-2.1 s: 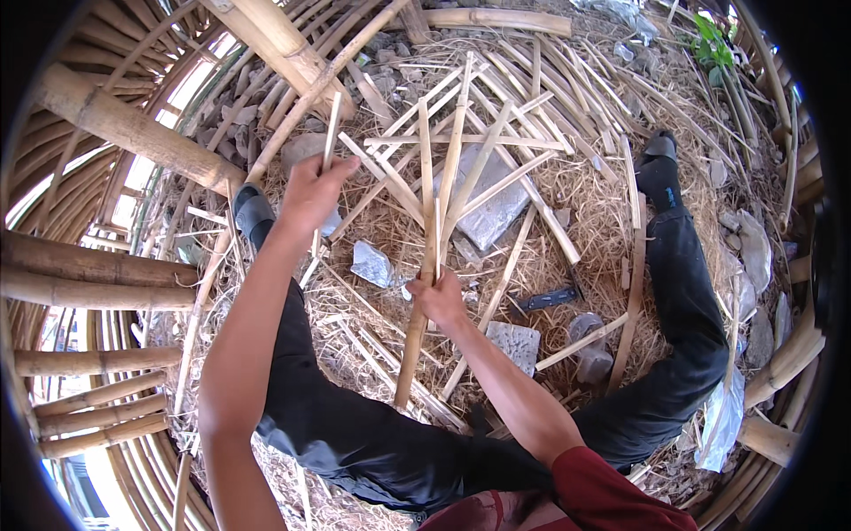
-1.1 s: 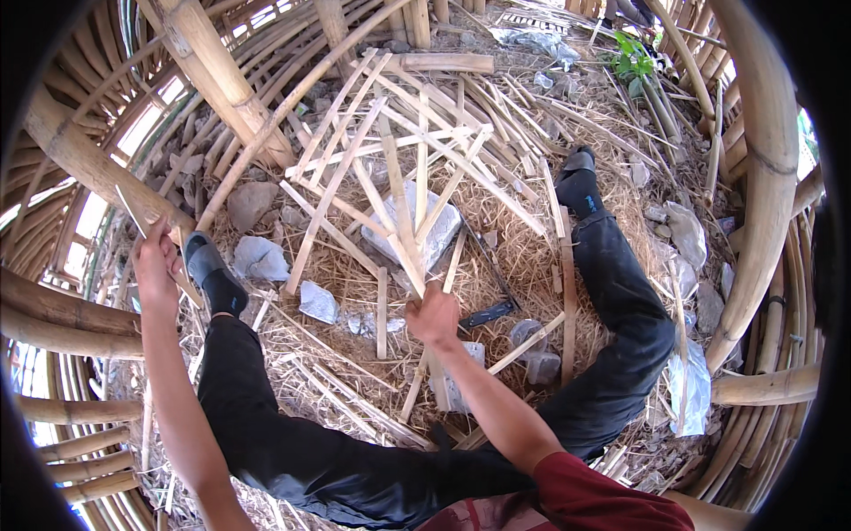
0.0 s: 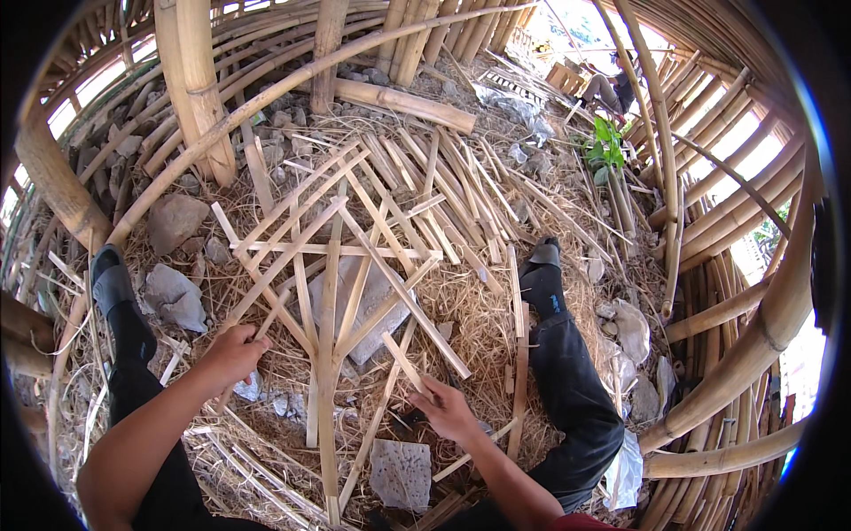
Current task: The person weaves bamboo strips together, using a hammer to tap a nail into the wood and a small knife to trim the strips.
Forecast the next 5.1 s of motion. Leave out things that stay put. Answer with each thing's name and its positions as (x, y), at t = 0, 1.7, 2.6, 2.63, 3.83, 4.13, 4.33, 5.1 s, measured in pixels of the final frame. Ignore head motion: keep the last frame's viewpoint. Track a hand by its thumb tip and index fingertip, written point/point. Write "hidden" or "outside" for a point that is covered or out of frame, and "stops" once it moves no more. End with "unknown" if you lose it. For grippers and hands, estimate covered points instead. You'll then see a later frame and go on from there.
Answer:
woven bamboo frame: (330, 299) (340, 309) (407, 273) (405, 273) (416, 337) (416, 337) (403, 314) (358, 311)
narrow bamboo strip: (266, 325) (166, 301) (124, 308) (121, 311) (171, 278) (166, 282) (173, 280) (245, 316)
short flat bamboo strip: (406, 366) (336, 352) (448, 354) (440, 354) (562, 476) (476, 398) (397, 389) (412, 344)
left hand: (268, 342)/(263, 351) (190, 283)/(179, 301) (140, 283)/(141, 293) (138, 283)/(138, 294) (199, 262)/(189, 270) (195, 264)/(186, 273) (200, 267)/(193, 278) (265, 334)/(257, 336)
right hand: (414, 392)/(416, 378) (330, 386)/(344, 378) (397, 379)/(407, 371) (398, 378)/(405, 371) (485, 498)/(443, 442) (437, 419)/(422, 405) (382, 419)/(402, 418) (425, 362)/(428, 352)

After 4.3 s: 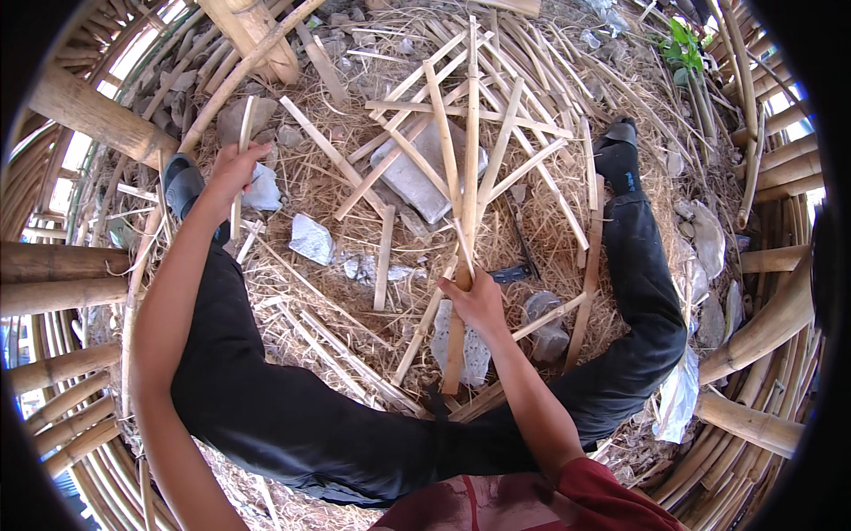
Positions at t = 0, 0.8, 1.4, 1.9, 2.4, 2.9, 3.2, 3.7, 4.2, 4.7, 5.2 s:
woven bamboo frame: (471, 173) (427, 172) (434, 154) (398, 132) (387, 142) (394, 132) stops
narrow bamboo strip: (242, 162) (316, 185) (386, 235) (355, 251) (352, 253) (395, 169) (401, 174) (404, 171) stops
short flat bamboo strip: (465, 252) (481, 206) (468, 196) (438, 195) (430, 193) (431, 194) (440, 202) (455, 211) (455, 213) (458, 208) (461, 207)
left hand: (268, 145)/(262, 157) (335, 200)/(327, 204) (411, 243)/(397, 261) (383, 259)/(372, 270) (375, 257)/(363, 272) (402, 181)/(389, 179) (408, 184)/(392, 188) (407, 182)/(393, 185) stops
right hand: (448, 282)/(469, 284) (494, 225)/(497, 215) (482, 215)/(487, 203) (450, 213)/(453, 203) (443, 210)/(448, 198) (444, 212)/(448, 198) (462, 210)/(470, 193) (500, 241)/(504, 228) (499, 239)/(501, 231) (513, 227)/(504, 225) (516, 221)/(509, 216)

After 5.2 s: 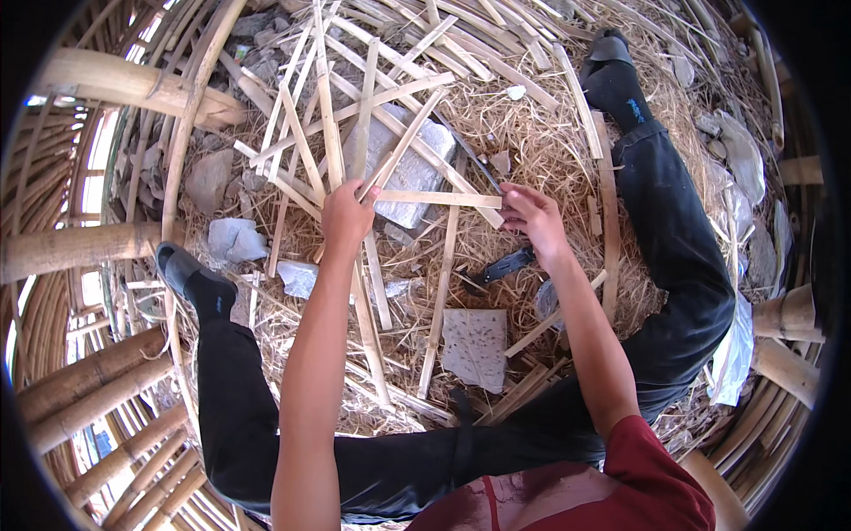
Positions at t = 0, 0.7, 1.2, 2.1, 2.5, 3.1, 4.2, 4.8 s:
narrow bamboo strip: (372, 178) (371, 176) (364, 170) (379, 170) (381, 170) (361, 175) (344, 195) (355, 179)
left hand: (375, 188)/(364, 189) (377, 182)/(364, 192) (369, 186)/(360, 186) (392, 189)/(367, 182) (392, 188)/(368, 181) (362, 198)/(367, 184) (368, 204)/(366, 192) (378, 183)/(369, 180)
right hand: (506, 197)/(498, 190) (494, 227)/(497, 209) (493, 229)/(495, 211) (508, 218)/(499, 213) stops

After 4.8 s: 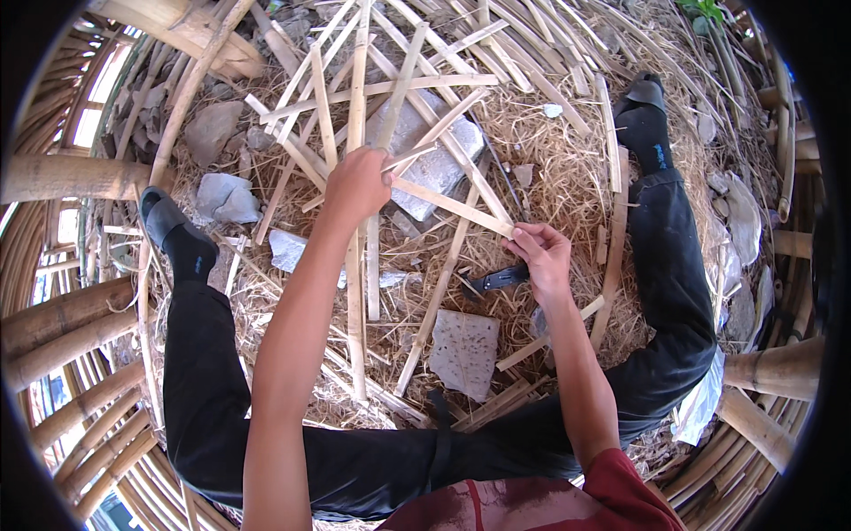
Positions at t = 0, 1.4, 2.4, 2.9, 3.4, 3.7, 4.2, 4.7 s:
woven bamboo frame: (356, 130) (351, 130) (317, 115) (287, 147) (296, 140) (295, 137) (303, 121) (303, 121)
narrow bamboo strip: (403, 158) (338, 279) (347, 274) stops
short flat bamboo strip: (452, 206) (443, 191) (403, 134) (377, 118) (385, 121) (385, 131) (388, 147) (388, 142)
small bamboo chip: hidden hidden hidden hidden (406, 220) (411, 163) (432, 173) (436, 161)
left hand: (397, 168)/(386, 163) (312, 254)/(343, 274) (287, 201)/(311, 224) (394, 230)/(380, 210) (407, 209)/(392, 205) (427, 179)/(389, 162) (431, 197)/(414, 166) (428, 202)/(425, 159)
right hand: (518, 230)/(515, 227) (505, 217)/(497, 206) (465, 151)/(458, 151) (447, 121)/(439, 127) (455, 127)/(448, 131) (449, 141)/(442, 143) (451, 166)/(452, 156) (451, 166)/(450, 163)

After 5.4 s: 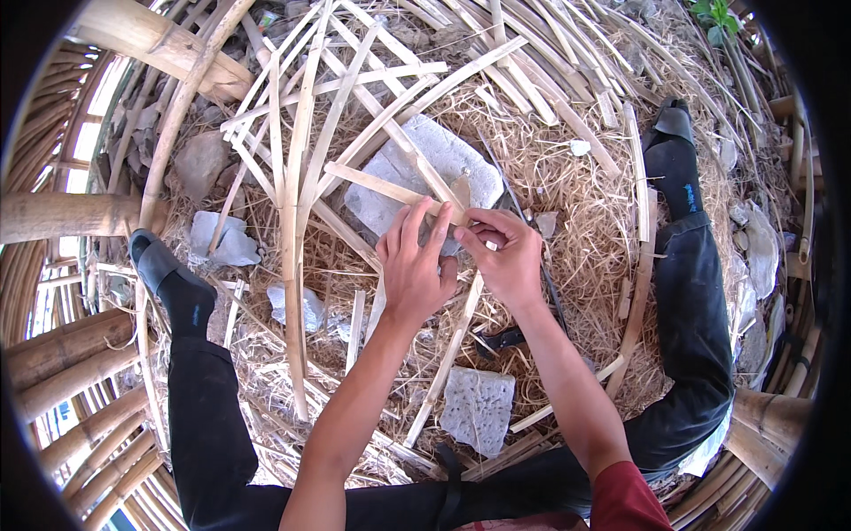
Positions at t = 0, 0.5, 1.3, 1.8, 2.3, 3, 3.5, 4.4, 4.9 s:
pale bamboo slat: (558, 402) (558, 402) (558, 402) (558, 402) (563, 409) (587, 299) stops
left hand: (442, 258)/(448, 205) (440, 257)/(446, 204) (439, 252)/(444, 202) (440, 246)/(450, 197) (435, 238)/(449, 195) (436, 233)/(449, 192) (436, 235)/(448, 193) (448, 245)/(454, 203) (445, 248)/(455, 205)
right hand: (464, 232)/(469, 214) (465, 230)/(469, 214) (464, 231)/(466, 212) (582, 245)/(587, 226) (584, 398)/(584, 390) (574, 400)/(579, 376) (576, 391)/(580, 377) (534, 259)/(531, 253) (493, 194)/(487, 193)

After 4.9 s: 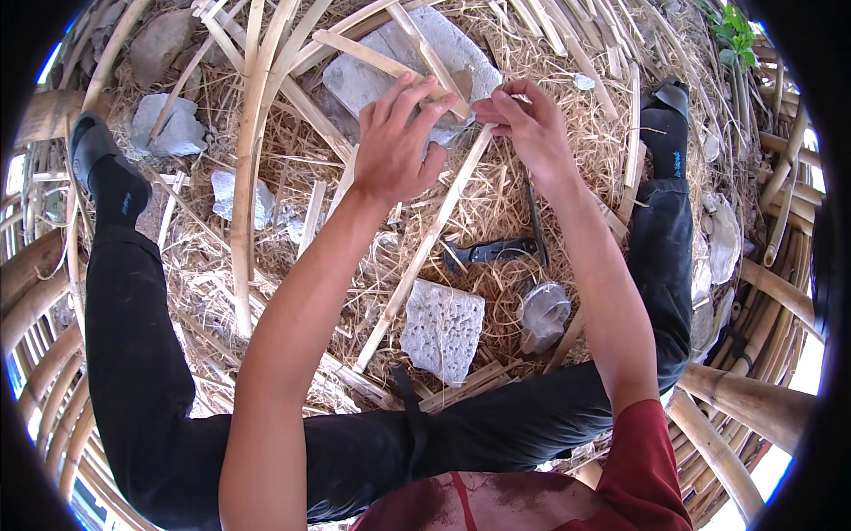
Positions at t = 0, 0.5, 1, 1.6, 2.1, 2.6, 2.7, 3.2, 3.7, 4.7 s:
black multi-tool hammer: (492, 251) (492, 251) (492, 251) (492, 251) (492, 251) (492, 251) (478, 256) (478, 251) (537, 182) (526, 93)
small nail: (473, 114) (465, 99) (463, 96) (462, 97) (464, 94) hidden hidden hidden hidden hidden
left hand: (430, 143)/(452, 98) (431, 143)/(454, 100) (430, 142)/(454, 100) (453, 121)/(455, 100) (459, 105)/(456, 97) (460, 102)/(457, 99) (462, 103)/(457, 99) (465, 101)/(457, 98) stops
right hand: (495, 97)/(486, 97) (474, 97)/(475, 85) (475, 100)/(471, 91) (475, 99)/(470, 92) (479, 96)/(468, 85) (504, 195)/(503, 189) (501, 255)/(500, 246) (492, 265)/(487, 237) (538, 183)/(536, 157) (521, 108)/(539, 112)

